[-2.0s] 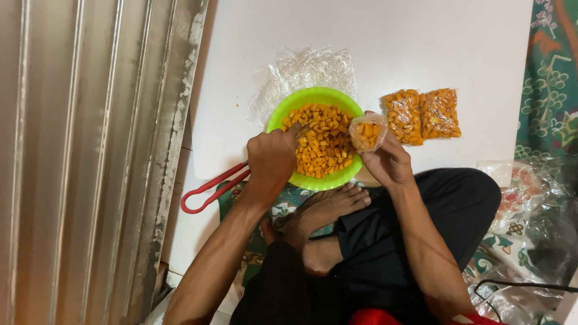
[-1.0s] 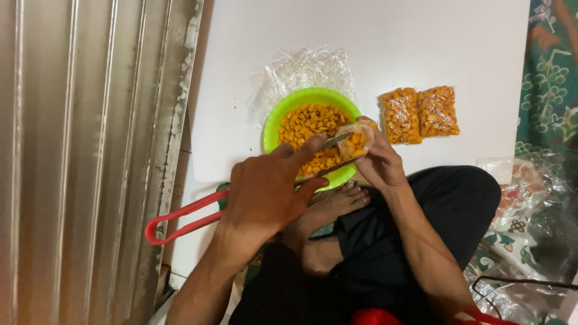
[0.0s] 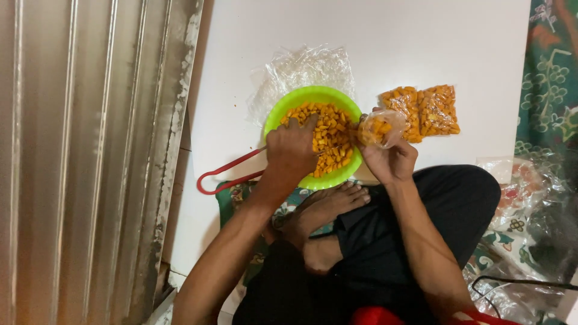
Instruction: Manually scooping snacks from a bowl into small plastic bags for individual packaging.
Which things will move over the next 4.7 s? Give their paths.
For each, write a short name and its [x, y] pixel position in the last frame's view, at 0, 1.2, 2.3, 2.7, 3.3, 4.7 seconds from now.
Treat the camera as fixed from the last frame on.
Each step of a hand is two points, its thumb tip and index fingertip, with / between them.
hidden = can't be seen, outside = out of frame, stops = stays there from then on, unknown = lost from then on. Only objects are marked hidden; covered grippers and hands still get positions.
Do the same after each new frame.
metal tongs with red handle: [264, 160] [249, 192] [268, 177] [294, 136] [292, 132] [292, 132]
clear plastic bag of orange snacks: [378, 130] [350, 139] [358, 148] [364, 129] [350, 137] [349, 155]
left hand: [311, 150]/[312, 115] [309, 172]/[316, 141] [323, 158]/[313, 108] [329, 118]/[299, 85] [355, 153]/[333, 103] [344, 152]/[341, 148]
right hand: [388, 139]/[377, 111] [366, 148]/[361, 115] [375, 146]/[350, 115] [370, 151]/[359, 117] [360, 157]/[357, 123] [348, 163]/[343, 150]

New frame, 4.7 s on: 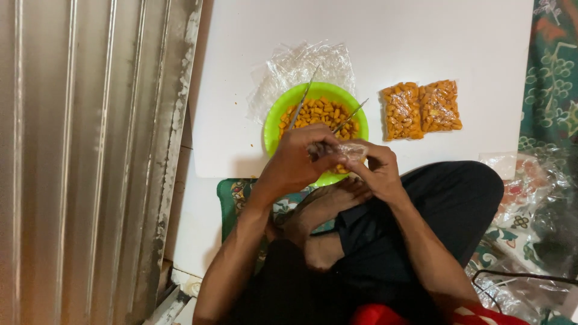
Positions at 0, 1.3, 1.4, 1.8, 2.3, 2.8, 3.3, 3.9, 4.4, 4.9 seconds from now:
clear plastic bag of orange snacks: [349, 155] [353, 114] [356, 118] [358, 128] [359, 127] [356, 129] [354, 132] [351, 131] stops
left hand: [343, 152]/[340, 148] [337, 132]/[341, 139] [335, 136]/[340, 148] [333, 138]/[333, 165] [335, 140]/[337, 146] [353, 153]/[344, 150] [353, 155]/[348, 143] [357, 158]/[350, 150] [356, 158]/[349, 150] [351, 155]/[349, 143]
right hand: [347, 163]/[342, 150] [372, 86]/[347, 79] [373, 93]/[352, 80] [376, 101]/[363, 96] [385, 101]/[368, 95] [382, 107]/[366, 100] [378, 108]/[363, 109] [383, 107]/[365, 102] [380, 111]/[361, 107] [383, 112]/[357, 100]

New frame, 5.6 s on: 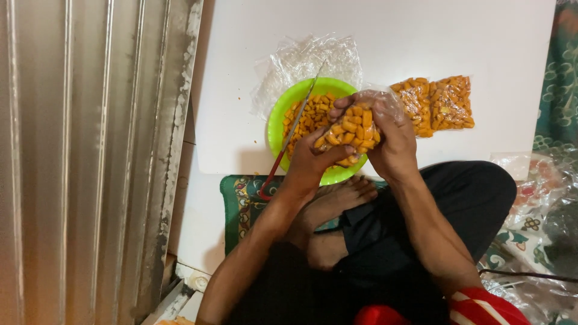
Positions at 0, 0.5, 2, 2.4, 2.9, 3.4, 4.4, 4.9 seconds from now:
left hand: [356, 148]/[343, 128] [354, 150]/[344, 133] [361, 149]/[354, 144] [360, 148]/[344, 159] [351, 143]/[344, 144] [342, 144]/[337, 145] [346, 146]/[341, 136] [350, 145]/[344, 136]
right hand: [378, 108]/[357, 99] [381, 104]/[359, 99] [381, 103]/[361, 100] [382, 104]/[360, 100] [386, 102]/[369, 93] [379, 103]/[362, 99] [371, 111]/[354, 111] [377, 109]/[362, 103]

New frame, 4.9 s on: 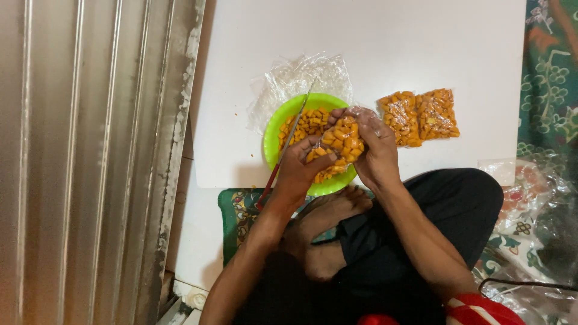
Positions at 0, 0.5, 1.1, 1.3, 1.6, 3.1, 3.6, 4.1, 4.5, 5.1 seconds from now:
clear plastic bag of orange snacks: [339, 144] [342, 149] [342, 152] [347, 154] [350, 151] [340, 149] [344, 147] [348, 146] [343, 146] [346, 150]
left hand: [339, 153]/[333, 145] [347, 155]/[338, 154] [334, 148]/[338, 149] [339, 153]/[339, 160] [340, 154]/[343, 156] [347, 164]/[342, 148] [346, 163]/[344, 159] [350, 156]/[342, 163] [347, 154]/[333, 159] [349, 158]/[342, 157]
right hand: [362, 119]/[348, 113] [358, 121]/[347, 118] [348, 129]/[340, 124] [359, 124]/[350, 122] [363, 119]/[353, 116] [357, 119]/[346, 120] [358, 120]/[344, 113] [363, 119]/[349, 109] stops

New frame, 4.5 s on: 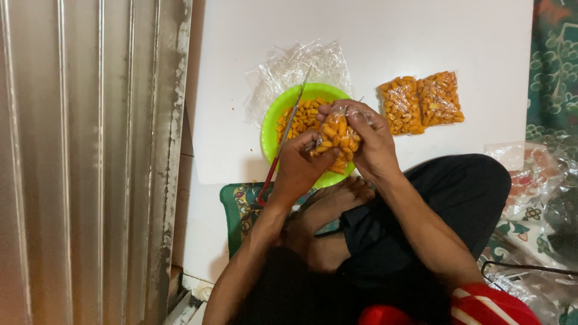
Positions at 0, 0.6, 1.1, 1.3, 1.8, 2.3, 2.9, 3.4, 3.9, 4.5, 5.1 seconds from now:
left hand: [342, 147]/[328, 152] [344, 150]/[337, 149] [343, 158]/[336, 159] [345, 158]/[341, 161] [342, 154]/[337, 167] [347, 159]/[332, 169] [348, 149]/[342, 156] [343, 149]/[338, 157] [345, 146]/[332, 168] [347, 145]/[338, 146] [342, 144]/[330, 151]
right hand: [353, 112]/[339, 102] [355, 109]/[341, 98] [345, 111]/[332, 104] [350, 108]/[336, 100] [346, 110]/[332, 103] [339, 112]/[327, 105] [348, 106]/[334, 99] [344, 107]/[330, 105] [345, 108]/[330, 105] [350, 104]/[335, 100] [345, 106]/[331, 102]

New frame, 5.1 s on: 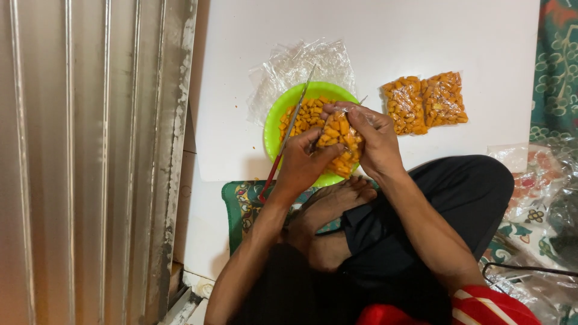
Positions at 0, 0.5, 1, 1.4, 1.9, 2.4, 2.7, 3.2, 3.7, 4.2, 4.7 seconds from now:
left hand: [348, 145]/[336, 152] [340, 137]/[328, 159] [342, 140]/[331, 162] [352, 150]/[346, 145] [348, 149]/[343, 150] [347, 150]/[347, 148] [354, 154]/[350, 156] [354, 147]/[337, 172] [354, 156]/[345, 154] [354, 155]/[349, 156] [352, 147]/[347, 159]
right hand: [352, 107]/[337, 103] [349, 111]/[337, 106] [355, 107]/[341, 104] [362, 105]/[345, 102] [354, 110]/[339, 107] [356, 108]/[341, 106] [357, 108]/[339, 107] [356, 108]/[335, 108] [357, 107]/[337, 108] [346, 107]/[330, 120] [351, 101]/[334, 114]

